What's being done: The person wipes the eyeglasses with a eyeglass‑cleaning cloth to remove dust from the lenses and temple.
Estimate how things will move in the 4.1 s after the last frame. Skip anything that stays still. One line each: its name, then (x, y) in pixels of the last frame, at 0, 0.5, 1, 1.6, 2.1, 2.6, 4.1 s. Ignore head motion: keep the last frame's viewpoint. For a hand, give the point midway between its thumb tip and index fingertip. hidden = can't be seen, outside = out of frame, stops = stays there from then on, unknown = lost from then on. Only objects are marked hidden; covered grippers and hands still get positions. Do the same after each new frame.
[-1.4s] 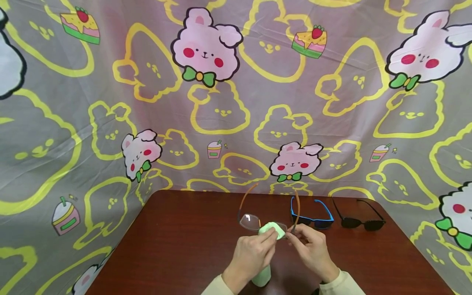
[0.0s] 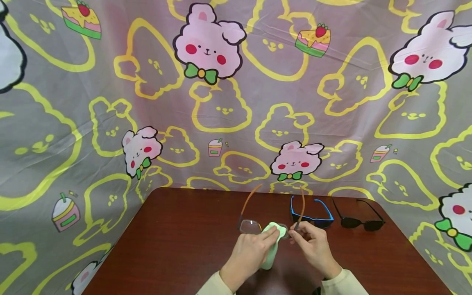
eyeglasses with orange-brown temples: (264, 226) (263, 229) (264, 230) (264, 231) (265, 232) (264, 230) (279, 242)
light green cleaning cloth: (272, 245) (274, 254) (273, 254) (273, 251) (275, 256) (277, 259) (262, 244)
left hand: (274, 240) (274, 241) (278, 242) (280, 243) (282, 245) (279, 242) (270, 228)
right hand: (291, 233) (288, 236) (290, 236) (290, 234) (290, 232) (287, 231) (277, 236)

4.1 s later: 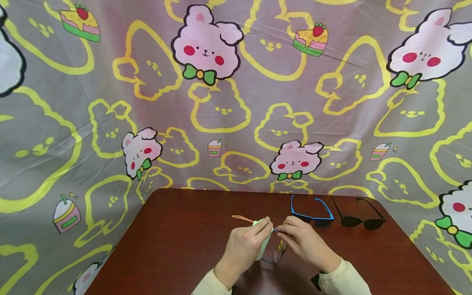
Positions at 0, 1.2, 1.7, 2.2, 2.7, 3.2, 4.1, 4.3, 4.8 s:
eyeglasses with orange-brown temples: (279, 242) (281, 248) (281, 250) (281, 253) (283, 255) stops
light green cleaning cloth: (261, 243) (266, 254) (264, 256) (261, 253) (257, 247) (255, 245) (247, 240) stops
left hand: (269, 228) (269, 232) (266, 234) (264, 231) (260, 229) (255, 227) (247, 225) (247, 225) (244, 224)
right hand: (276, 235) (274, 239) (274, 240) (277, 240) (280, 240) (282, 239) (284, 239) stops

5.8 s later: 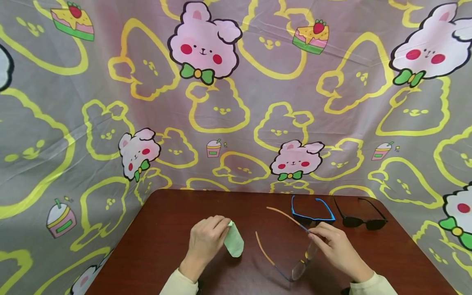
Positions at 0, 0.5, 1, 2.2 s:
eyeglasses with orange-brown temples: (299, 252) (320, 260) (333, 272) hidden
light green cleaning cloth: (233, 240) (230, 248) (221, 268) hidden
left hand: (230, 222) (223, 232) (226, 252) unknown
right hand: (308, 236) (334, 242) (353, 258) unknown

